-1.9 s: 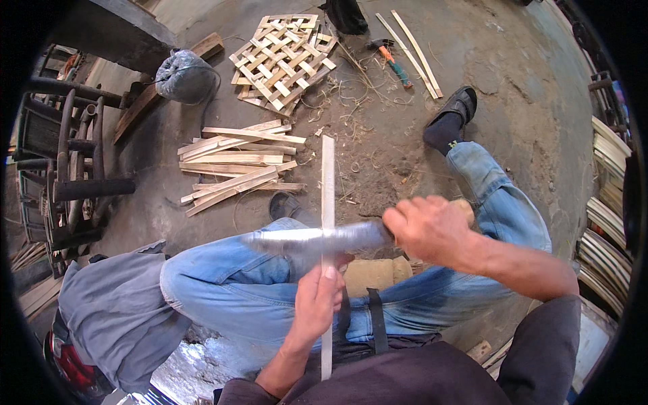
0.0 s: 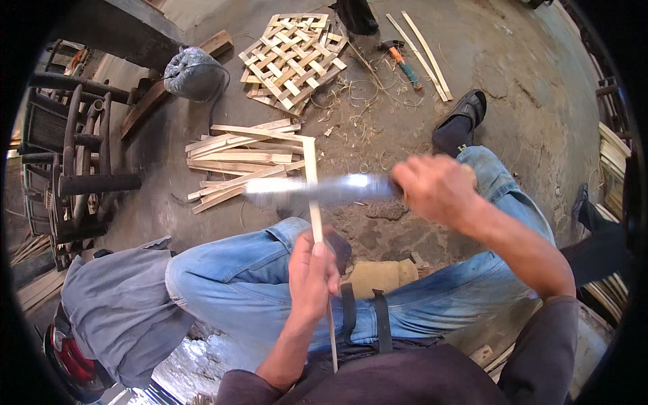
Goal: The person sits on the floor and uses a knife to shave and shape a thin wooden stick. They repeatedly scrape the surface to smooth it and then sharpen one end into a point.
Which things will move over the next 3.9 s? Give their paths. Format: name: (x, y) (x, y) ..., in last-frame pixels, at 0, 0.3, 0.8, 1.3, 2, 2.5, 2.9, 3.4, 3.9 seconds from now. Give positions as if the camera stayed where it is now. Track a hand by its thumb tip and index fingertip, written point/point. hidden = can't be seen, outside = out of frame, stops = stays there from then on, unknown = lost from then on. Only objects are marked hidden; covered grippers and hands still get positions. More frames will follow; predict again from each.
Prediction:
long knife with wooden handle: (349, 187) (348, 181) (346, 237) (354, 208) (381, 79) (368, 131) (359, 151) (362, 183) (351, 224)
thin pale bamboo strip: (320, 251) (327, 248) (328, 250) (334, 249) (335, 229) (341, 243) (334, 238) (338, 241) (334, 244)
left hand: (319, 240)/(336, 239) (328, 236)/(346, 227) (328, 228)/(337, 229) (330, 239)/(339, 246) (330, 192)/(355, 200) (340, 222)/(356, 216) (326, 227)/(352, 224) (337, 248)/(360, 245) (329, 247)/(345, 255)
right hand: (410, 173)/(412, 167) (401, 177)/(405, 171) (402, 234)/(404, 226) (415, 201)/(417, 195) (418, 114)/(422, 109) (406, 156)/(410, 146) (406, 162)/(409, 157) (418, 174)/(421, 167) (404, 222)/(405, 214)

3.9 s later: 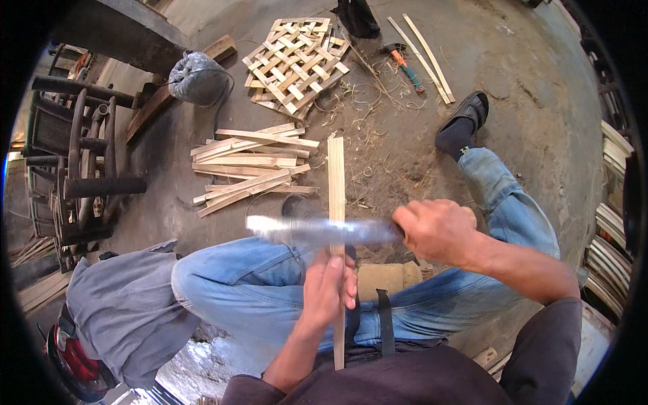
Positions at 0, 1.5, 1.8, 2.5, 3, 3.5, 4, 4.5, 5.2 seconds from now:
long knife with wooden handle: (354, 231) (440, 105) (385, 163) (427, 208) (446, 201) (470, 75) (485, 98) (496, 128) (372, 163)
thin pale bamboo strip: (337, 251) (341, 263) (345, 262) (358, 159) (367, 149) (440, 45) (416, 53) stops
flat bamboo strip: (267, 137) (267, 137) (267, 137) (267, 137) (267, 137) (273, 134) (266, 139) (231, 61) (267, 142)
left hand: (333, 254)/(348, 262) (343, 220)/(362, 230) (348, 219)/(369, 219) (298, 77)/(307, 77) (290, 58)/(290, 54) (225, 126)/(224, 123) (239, 148)/(241, 144) (230, 79)/(228, 79) (206, 87)/(222, 74)
right hand: (406, 228)/(407, 220) (458, 127)/(458, 121) (432, 163)/(437, 158) (400, 255)/(407, 250) (426, 239)/(429, 236) (458, 91)/(467, 87) (475, 116)/(479, 119) (484, 161)/(487, 156) (369, 213)/(372, 199)

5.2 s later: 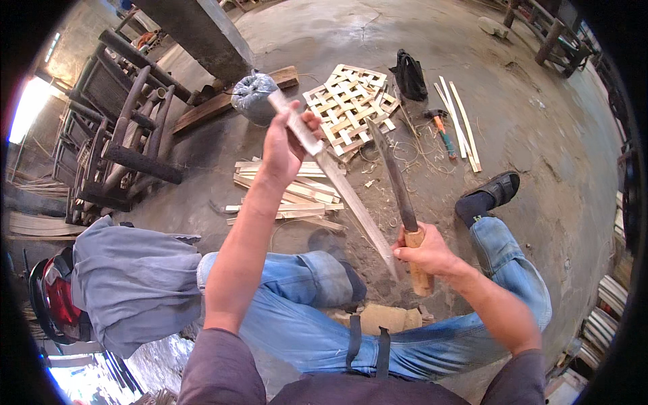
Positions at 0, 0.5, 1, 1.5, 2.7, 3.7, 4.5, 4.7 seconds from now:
long knife with wooden handle: (405, 211) (423, 216) (383, 230) (361, 236) (363, 215) (367, 209) (379, 227) (392, 219)
flat bamboo strip: (332, 172) (369, 185) (373, 195) (361, 212) (360, 201) (355, 203) (351, 202) (371, 212)
left hand: (286, 110)/(300, 104) (335, 158)/(349, 172) (358, 186)/(362, 189) (333, 188)/(340, 206) (339, 182)/(353, 189) (333, 192)/(349, 198) (322, 202)/(337, 206) (350, 257)/(358, 243)
right hand: (394, 252)/(398, 241) (414, 228)/(424, 219) (384, 262)/(392, 244) (373, 268)/(382, 256) (368, 248)/(373, 242) (370, 241)/(379, 231) (367, 231)/(379, 224) (380, 209)/(374, 218)

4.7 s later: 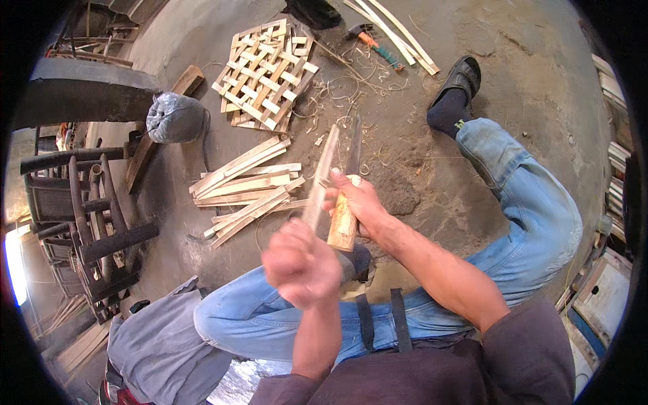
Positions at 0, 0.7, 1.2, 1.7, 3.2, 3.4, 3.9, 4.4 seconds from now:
long knife with wooden handle: (352, 177) (315, 158) (396, 167) (325, 187) (311, 169) (318, 167) (352, 180) (289, 190)
flat bamboo strip: (317, 192) (276, 167) (304, 168) (290, 182) (300, 165) (294, 171) (290, 169) (290, 176)
left hand: (286, 303)/(303, 261) (201, 142)/(219, 118) (245, 153)/(242, 139) (234, 179)/(260, 184) (235, 193)/(259, 197) (218, 191)/(244, 197) (211, 193)/(237, 194) (216, 209)/(238, 216)
right hand: (332, 176)/(333, 184) (335, 187)/(342, 163) (384, 184)/(390, 180) (337, 217)/(345, 200) (335, 205)/(339, 199) (333, 198)/(338, 187) (349, 189)/(355, 188) (333, 212)/(331, 201)

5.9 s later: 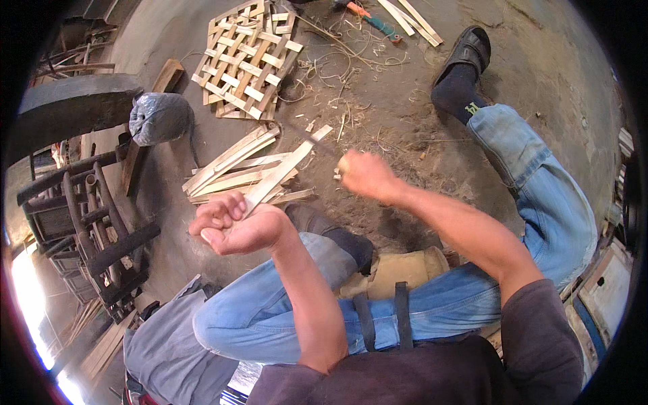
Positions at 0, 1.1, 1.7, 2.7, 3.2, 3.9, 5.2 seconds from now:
long knife with wooden handle: (326, 149) (341, 141) (362, 141) (318, 158) (324, 147) (355, 128) (317, 171)
flat bamboo strip: (271, 180) (268, 182) (252, 203) (270, 177) (271, 176) (231, 211) (281, 194)
left hand: (201, 225)/(217, 220) (189, 233)/(206, 227) (154, 295)/(173, 295) (194, 262)/(216, 231) (198, 266)/(218, 233) (163, 363)/(176, 318) (226, 270)/(242, 266)
right hand: (346, 175)/(354, 164) (351, 170)/(352, 165) (367, 164)/(376, 152) (341, 182)/(342, 170) (349, 176)/(353, 171) (369, 152)/(373, 137) (343, 194)/(342, 179)

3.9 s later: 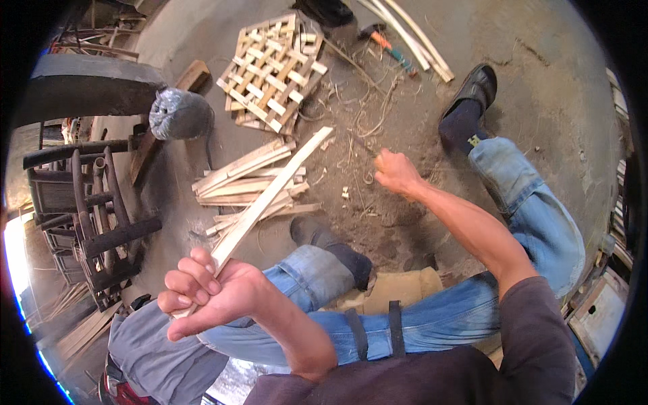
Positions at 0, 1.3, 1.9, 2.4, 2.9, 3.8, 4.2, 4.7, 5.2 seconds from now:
long knife with wooden handle: (369, 150) (329, 186) (322, 207) (326, 189) (338, 168) (334, 176) (314, 192) (342, 175) (344, 173)
flat bamboo strip: (258, 206) (300, 199) (295, 202) (290, 202) (292, 199) (295, 203) (293, 208) (304, 203) (306, 221)
left hand: (166, 342)/(187, 299) (242, 261)/(257, 260) (234, 259)/(242, 256) (226, 253)/(233, 253) (230, 252)/(239, 251) (234, 248)/(252, 247) (230, 259)/(246, 265) (239, 263)/(257, 264) (252, 285)/(271, 244)
right hand: (378, 174)/(384, 160) (351, 210)/(352, 196) (348, 224)/(346, 213) (350, 215)/(354, 209) (362, 188)/(364, 179) (357, 207)/(359, 194) (351, 215)/(350, 203) (362, 197)/(361, 185) (366, 196)/(369, 183)

